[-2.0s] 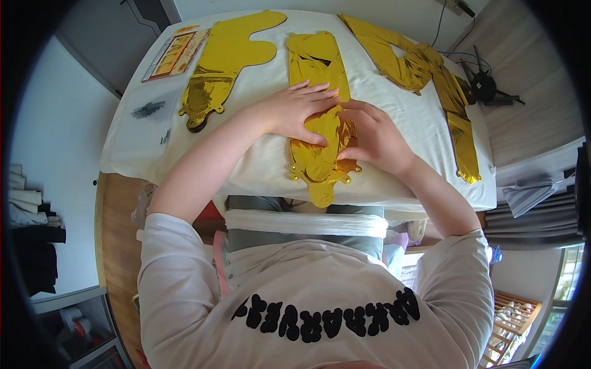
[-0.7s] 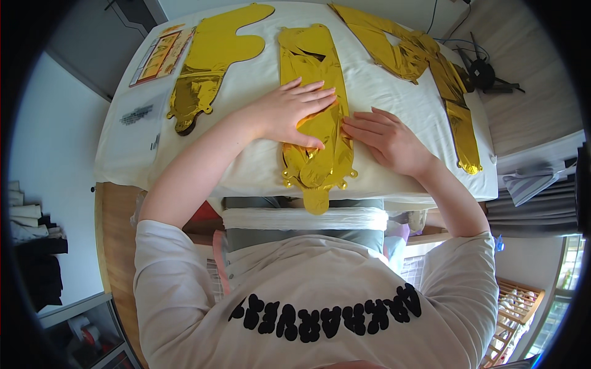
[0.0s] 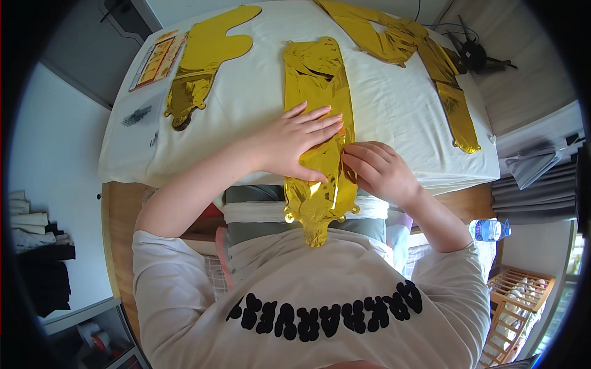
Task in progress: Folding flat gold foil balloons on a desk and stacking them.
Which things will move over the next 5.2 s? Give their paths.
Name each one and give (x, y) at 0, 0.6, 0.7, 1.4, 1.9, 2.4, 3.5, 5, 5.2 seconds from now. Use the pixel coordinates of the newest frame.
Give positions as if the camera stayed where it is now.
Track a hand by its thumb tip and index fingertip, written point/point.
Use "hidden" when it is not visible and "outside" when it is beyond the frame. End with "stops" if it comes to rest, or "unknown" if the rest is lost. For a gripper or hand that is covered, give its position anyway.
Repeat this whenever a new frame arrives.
long gold foil balloon: (319, 137) (319, 137) (319, 137) (320, 139) (321, 141) (322, 141) (322, 111) (319, 105) (319, 105)
left hand: (320, 180)/(340, 123) (314, 191)/(336, 105) (292, 215)/(336, 129) (309, 175)/(327, 160) (309, 177)/(327, 162) (308, 180)/(330, 162) (306, 146)/(309, 132) (299, 190)/(305, 166) (304, 192)/(308, 164)
right hand: (356, 177)/(344, 156) (354, 175)/(338, 162) (353, 176)/(339, 162) (350, 177)/(340, 165) (361, 179)/(357, 169) (356, 177)/(343, 154) (355, 155)/(360, 144) (346, 149)/(353, 98) (346, 149)/(353, 97)

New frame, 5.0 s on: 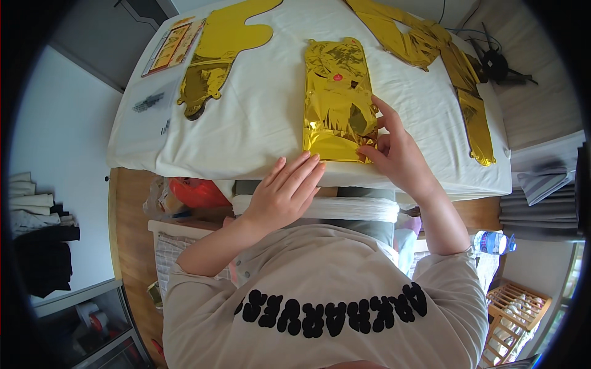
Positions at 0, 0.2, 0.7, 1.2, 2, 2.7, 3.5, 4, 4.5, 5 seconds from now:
long gold foil balloon: (339, 103) (340, 103) (339, 103) (340, 104) (337, 105) (338, 113) (335, 119) stops
left hand: (312, 188)/(320, 165) (317, 191)/(324, 163) (344, 201)/(338, 162) (344, 199)/(340, 161) (331, 191)/(334, 158) (305, 176)/(317, 162) (299, 172)/(306, 166) (300, 171)/(306, 167) (300, 170)/(307, 166) (306, 170)/(311, 164)
right hand: (363, 151)/(375, 99) (364, 151)/(375, 98) (374, 158)/(391, 111) (374, 161)/(384, 137) (377, 174)/(376, 158) (378, 179)/(382, 166) (376, 173)/(387, 151) (369, 165)/(378, 148) (370, 165)/(376, 156) (369, 174)/(374, 166)

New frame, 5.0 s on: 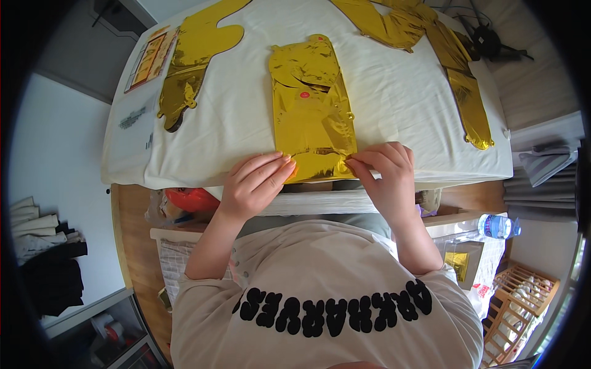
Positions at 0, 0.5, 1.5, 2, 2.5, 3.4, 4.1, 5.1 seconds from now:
long gold foil balloon: (312, 113) (313, 122) (313, 127) (315, 129) (316, 132) (315, 127) (315, 104) (311, 103)
left hand: (288, 170)/(291, 164) (284, 182)/(294, 168) (284, 170)/(304, 144) (286, 172)/(306, 148) (285, 172)/(309, 153) (282, 160)/(296, 144) (284, 133)/(273, 146) (281, 135)/(259, 97)
right hand: (355, 168)/(359, 159) (367, 178)/(364, 170) (360, 169)/(351, 150) (361, 162)/(347, 148) (362, 163)/(348, 139) (358, 156)/(348, 143) (350, 132)/(352, 107) (353, 121)/(358, 95)

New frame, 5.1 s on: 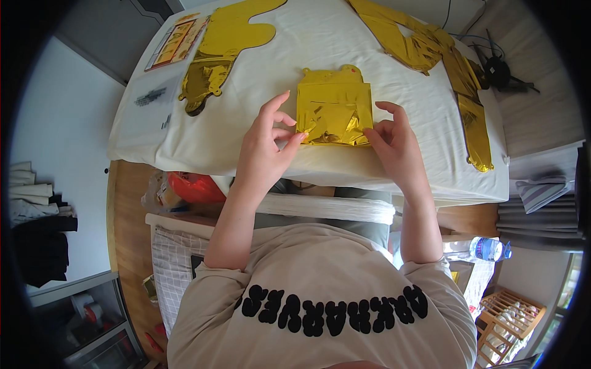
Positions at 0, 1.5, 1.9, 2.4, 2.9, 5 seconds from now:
left hand: (301, 135)/(286, 96) (330, 179)/(326, 145) (322, 178)/(322, 144) (321, 178)/(324, 144) (303, 186)/(315, 161) (270, 172)/(295, 146)
right hand: (369, 131)/(376, 108) (371, 145)/(383, 117) (375, 147)/(384, 117) (324, 133)/(312, 100) (322, 149)/(310, 100) unknown

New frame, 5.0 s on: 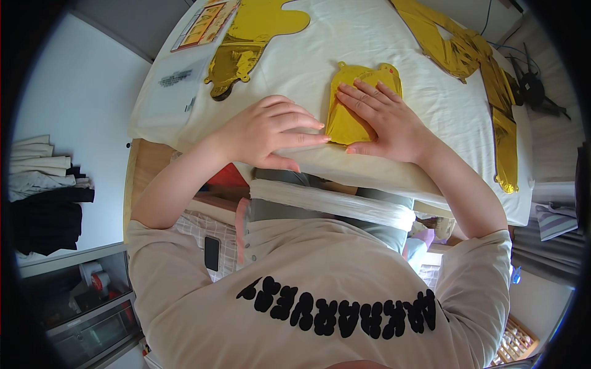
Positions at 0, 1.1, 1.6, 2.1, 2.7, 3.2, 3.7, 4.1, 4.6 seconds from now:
left hand: (295, 165)/(323, 142) (389, 124)/(393, 81) (386, 136)/(395, 96) unknown

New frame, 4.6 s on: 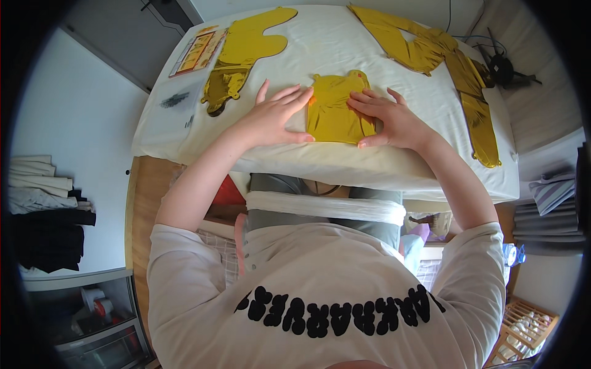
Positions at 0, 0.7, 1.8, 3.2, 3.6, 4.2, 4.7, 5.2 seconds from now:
long gold foil balloon: (340, 110) (342, 107) (349, 156) (357, 131) stops
left hand: (310, 141)/(309, 89) (308, 136)/(310, 81) (322, 169)/(343, 156) unknown

